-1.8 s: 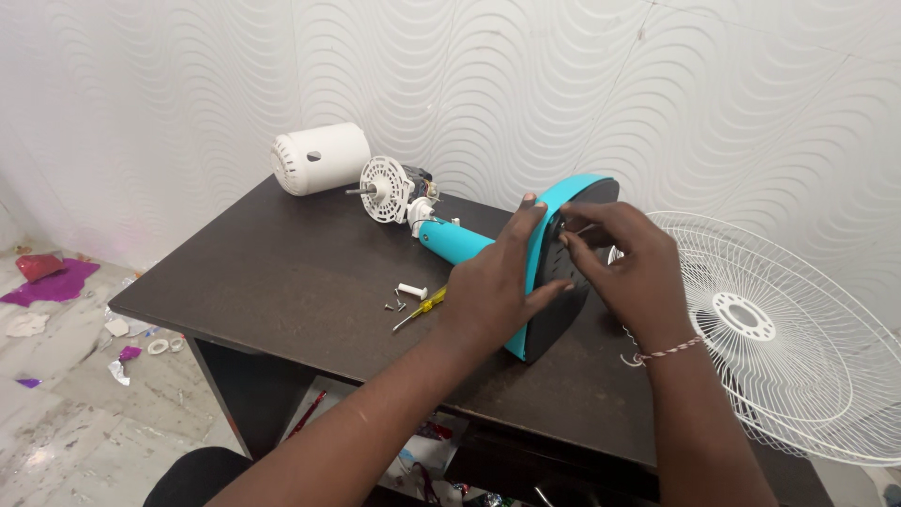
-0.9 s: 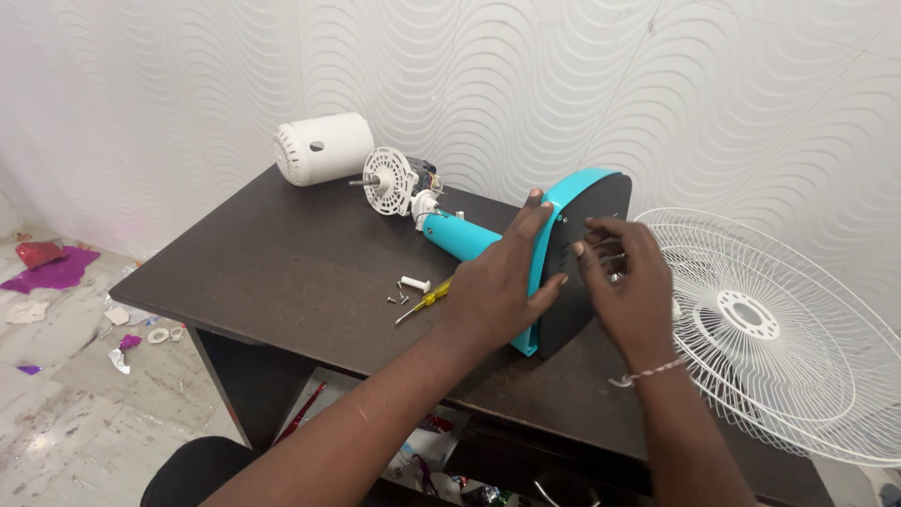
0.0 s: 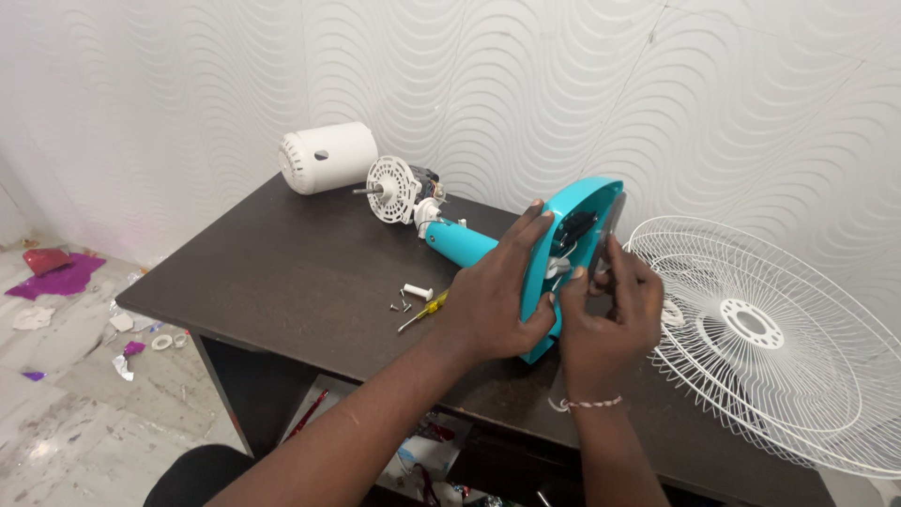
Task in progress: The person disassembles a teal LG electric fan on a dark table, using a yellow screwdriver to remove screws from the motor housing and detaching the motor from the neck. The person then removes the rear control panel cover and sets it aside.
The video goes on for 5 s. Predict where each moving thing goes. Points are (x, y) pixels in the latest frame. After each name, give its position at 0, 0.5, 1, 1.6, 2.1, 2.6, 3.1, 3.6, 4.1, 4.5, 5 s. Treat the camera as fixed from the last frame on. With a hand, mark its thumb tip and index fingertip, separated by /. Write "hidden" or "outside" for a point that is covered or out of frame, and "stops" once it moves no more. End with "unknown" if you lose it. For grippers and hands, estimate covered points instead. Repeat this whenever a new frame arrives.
black base cover plate: (595, 270) (583, 268) (582, 268) (579, 270) (577, 269) (577, 268) (578, 270) (573, 263) (582, 269) (576, 267) (573, 272)
left hand: (547, 298)/(543, 208) (543, 293)/(548, 212) (542, 291)/(547, 213) (540, 290)/(543, 214) (538, 290)/(545, 213) (534, 293)/(543, 214) (536, 295)/(546, 216) (562, 246)/(543, 212) (558, 253)/(548, 223) stops
right hand: (580, 270)/(613, 237) (559, 272)/(590, 237) (557, 272)/(584, 237) (555, 270)/(582, 235) (549, 270)/(578, 237) (549, 272)/(575, 241) (551, 272)/(573, 242) (537, 275)/(566, 246) (536, 271)/(567, 245) (539, 270)/(564, 249) (556, 287)/(571, 260)

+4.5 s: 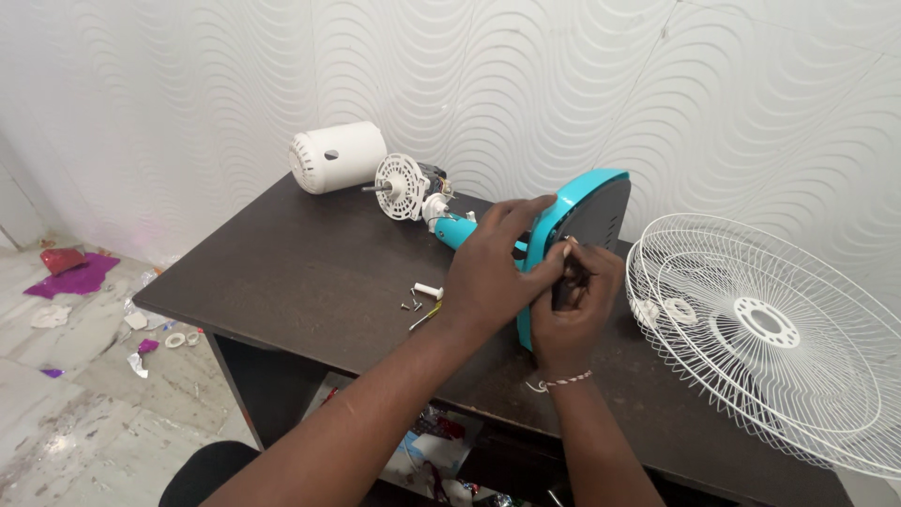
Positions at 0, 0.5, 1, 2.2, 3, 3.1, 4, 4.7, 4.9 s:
teal fan body with motor: (472, 237) (472, 237) (463, 238) (480, 221) (472, 203) (473, 204) (474, 212) (474, 225) (471, 217)
black base cover plate: (581, 262) (579, 267) (570, 270) (545, 251) (539, 244) (538, 244) (535, 260) (548, 255) (546, 251)
left hand: (562, 251)/(551, 201) (557, 252)/(559, 198) (554, 234)/(557, 188) (502, 197)/(497, 160) (480, 207)/(475, 174) (478, 206)/(473, 172) (482, 239)/(475, 200) (501, 258)/(487, 213) (494, 248)/(482, 207)
right hand: (543, 266)/(569, 245) (561, 283)/(577, 255) (585, 289)/(599, 292) (568, 290)/(586, 296) (588, 275)/(594, 282) (589, 273)/(596, 280) (592, 283)/(588, 287) (611, 267)/(605, 268) (610, 264)/(605, 266)

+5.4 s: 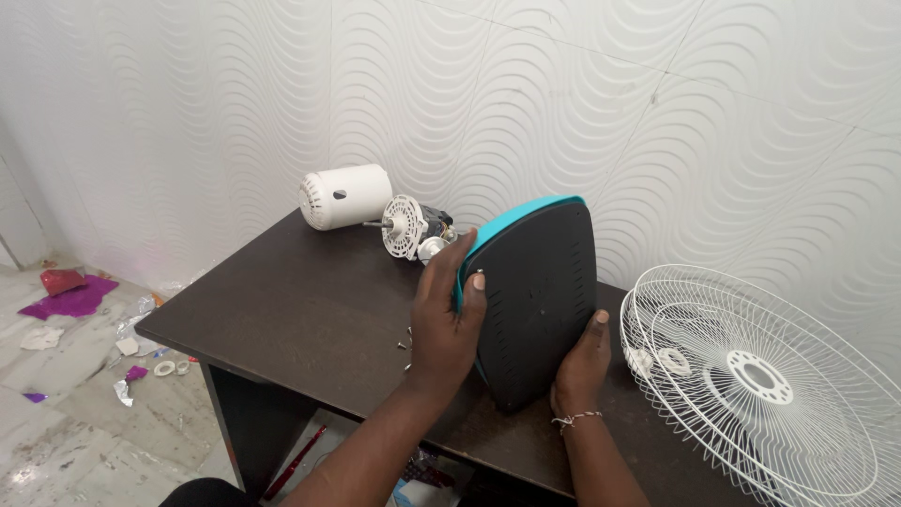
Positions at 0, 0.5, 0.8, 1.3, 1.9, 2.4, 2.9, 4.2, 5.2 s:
teal fan body with motor: (470, 262) (470, 274) (473, 298) (468, 300) (456, 294) (459, 298) (455, 294) (451, 270) (449, 274)
black base cover plate: (535, 303) (540, 298) (547, 278) (568, 277) (542, 301) (542, 304) (535, 304) (526, 318) (521, 322)
left hand: (479, 278)/(470, 235) (488, 244)/(483, 207) (485, 232)/(487, 196) (494, 236)/(501, 202) (498, 234)/(504, 204) (501, 230)/(509, 201) (495, 229)/(503, 201) (493, 273)/(481, 224) (489, 272)/(481, 239)
right hand: (608, 315)/(579, 300) (611, 321)/(580, 305) (598, 323)/(586, 309) (634, 322)/(617, 311) (590, 340)/(580, 338) (587, 349)/(578, 345) (575, 344)/(568, 326) (608, 240)/(580, 227) (596, 246)/(564, 242)

